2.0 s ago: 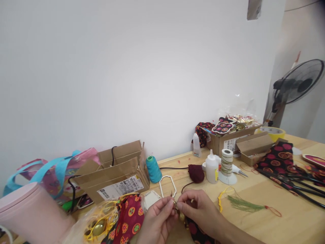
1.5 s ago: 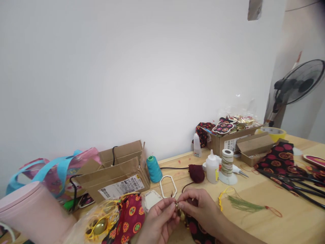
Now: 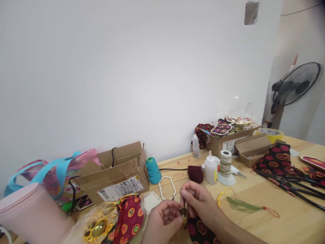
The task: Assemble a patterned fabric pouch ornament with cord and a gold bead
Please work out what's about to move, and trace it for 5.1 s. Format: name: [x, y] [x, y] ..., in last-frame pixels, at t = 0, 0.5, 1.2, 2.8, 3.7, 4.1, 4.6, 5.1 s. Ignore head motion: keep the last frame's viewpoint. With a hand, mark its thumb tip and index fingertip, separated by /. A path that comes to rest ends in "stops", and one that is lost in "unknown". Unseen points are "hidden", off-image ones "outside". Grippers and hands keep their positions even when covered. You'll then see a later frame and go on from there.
black patterned fabric pouch: [200, 231] [201, 232] [204, 230] [193, 221] [194, 220] [197, 225] [196, 224] [193, 226]
round gold bead: [185, 220] [190, 221] hidden [179, 218] [178, 211] [180, 212] [182, 213] [182, 213]
short dark maroon cord: [183, 207] [186, 205] hidden [175, 198] [173, 193] [179, 198] [176, 199] [176, 205]
left hand: [187, 218]/[182, 209] [181, 208]/[184, 211] [192, 217]/[197, 219] [182, 201]/[186, 208] [180, 196]/[181, 211] [191, 208]/[194, 214] [176, 199]/[181, 209] [176, 203]/[176, 200]
right hand: [181, 189]/[182, 195] [180, 190]/[182, 196] [182, 190]/[182, 196] [179, 197]/[175, 202] [179, 196]/[183, 203] [178, 200]/[178, 208] [180, 195]/[179, 202] [177, 211]/[175, 216]

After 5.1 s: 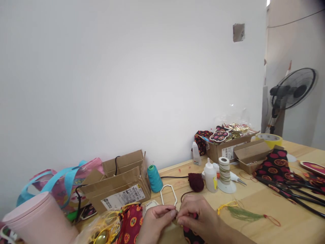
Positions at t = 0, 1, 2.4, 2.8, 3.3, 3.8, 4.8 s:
round gold bead: [183, 221] [183, 222] [179, 213] [178, 213] [179, 219] [181, 218] [180, 212]
left hand: [176, 211]/[177, 208] [178, 209]/[181, 210] [171, 207]/[171, 219] [170, 204]/[172, 215] [181, 212]/[181, 210] [181, 210]/[182, 214] [179, 213]/[175, 211]
right hand: [177, 219]/[176, 224] [180, 210]/[174, 208] [187, 201]/[187, 206] [188, 205]/[188, 210] [182, 209]/[178, 214] [179, 207]/[174, 202] [183, 208]/[176, 207]

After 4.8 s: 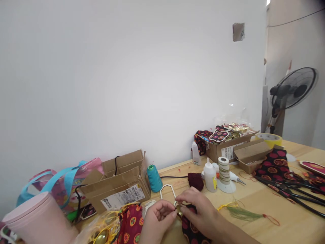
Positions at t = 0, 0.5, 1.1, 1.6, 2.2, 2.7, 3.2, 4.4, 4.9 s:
black patterned fabric pouch: [194, 229] [192, 231] [196, 232] [196, 230] [197, 224] [197, 224] [196, 225] [199, 233] [201, 232]
round gold bead: [180, 212] [179, 220] [184, 220] [184, 217] [179, 204] [179, 206] [179, 209] [178, 209] [180, 211]
short dark maroon cord: [177, 207] [177, 212] [180, 210] [180, 209] [178, 203] [179, 204] [179, 205] [170, 203] [175, 209]
left hand: [178, 213]/[175, 211] [175, 207]/[176, 205] [177, 208]/[180, 209] [176, 207]/[179, 208] [173, 209]/[172, 209] [173, 210]/[173, 209] [172, 212]/[176, 214] [181, 210]/[174, 197] [185, 218]/[177, 194]
right hand: [182, 208]/[175, 207] [181, 210]/[179, 216] [183, 205]/[180, 210] [181, 203]/[178, 209] [189, 194]/[189, 202] [189, 195]/[190, 202] [187, 194]/[187, 204] [185, 217]/[173, 199] [189, 209]/[177, 201]

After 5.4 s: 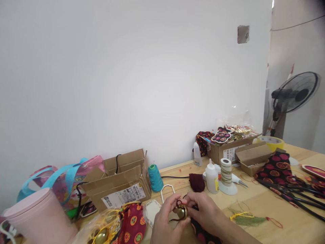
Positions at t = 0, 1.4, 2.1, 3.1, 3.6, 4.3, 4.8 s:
black patterned fabric pouch: [204, 233] [201, 235] [200, 236] [202, 235] [206, 232] [209, 228] [211, 234]
round gold bead: [181, 212] [181, 211] [182, 211] [180, 209] [186, 209] [187, 203] [186, 210]
short dark maroon cord: [177, 207] [175, 207] [176, 208] [173, 215] [176, 210] [179, 204] [181, 213]
left hand: [186, 217]/[181, 195] [185, 217]/[176, 188] [181, 218]/[176, 188] [184, 213]/[186, 214] [183, 209]/[180, 228] [176, 205]/[179, 219] [182, 211]/[184, 211]
right hand: [187, 209]/[182, 209] [191, 219]/[187, 224] [189, 218]/[187, 222] [183, 222]/[178, 209] [187, 217]/[183, 208] [190, 211]/[182, 202] [191, 215]/[187, 219]

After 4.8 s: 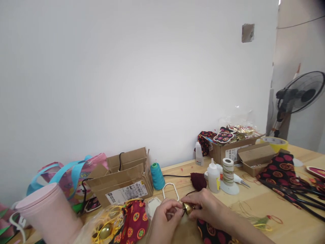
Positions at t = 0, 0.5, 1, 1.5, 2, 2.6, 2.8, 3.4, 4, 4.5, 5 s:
black patterned fabric pouch: [212, 232] [211, 234] [210, 234] [207, 235] [207, 232] [203, 229] [201, 228] [200, 233] [200, 227] [200, 222] [198, 220]
round gold bead: [187, 208] [187, 212] [186, 212] [186, 212] [187, 204] [185, 206] [185, 206] [183, 206] [181, 205] [180, 205] [179, 203]
short dark maroon cord: [183, 210] [182, 219] [182, 229] [182, 225] [183, 209] [187, 191] [186, 195] [182, 213] [170, 212] [168, 214] [168, 209]
left hand: [183, 208]/[185, 209] [184, 214]/[189, 224] [184, 210]/[185, 221] [184, 205]/[185, 217] [184, 214]/[187, 208] [186, 207]/[191, 220] [186, 210]/[190, 219] [182, 212]/[188, 219] [183, 206]/[185, 205] [182, 208]/[183, 205] [181, 203]/[175, 200]
right hand: [192, 213]/[189, 216] [189, 219]/[182, 219] [190, 220]/[181, 215] [190, 221]/[180, 209] [184, 206]/[179, 205] [184, 194]/[188, 209] [182, 199]/[191, 214] [183, 210]/[174, 213] [185, 220]/[178, 199] [187, 200]/[183, 201] [187, 200]/[182, 199]

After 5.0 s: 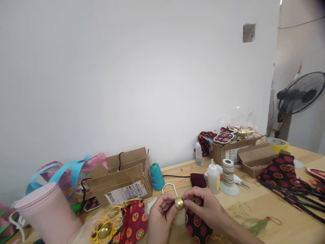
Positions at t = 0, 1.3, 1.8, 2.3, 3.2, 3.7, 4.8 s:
black patterned fabric pouch: [198, 221] [209, 207] [202, 211] [200, 217] [190, 228] [189, 227] [191, 230]
round gold bead: [179, 203] [185, 205] [180, 198] [179, 209] [180, 203] [182, 202] hidden
short dark maroon cord: [167, 210] [184, 216] [180, 221] [176, 218] [170, 215] hidden hidden
left hand: [180, 203]/[175, 201] [182, 206]/[184, 208] [180, 205]/[179, 201] [183, 204]/[182, 206] [177, 207]/[183, 218] [178, 205]/[182, 211] [181, 207]/[185, 205]
right hand: [186, 200]/[181, 200] [190, 212]/[185, 208] [180, 208]/[181, 204] [180, 219]/[174, 211] [181, 210]/[175, 198] [180, 205]/[179, 208] [182, 205]/[180, 205]

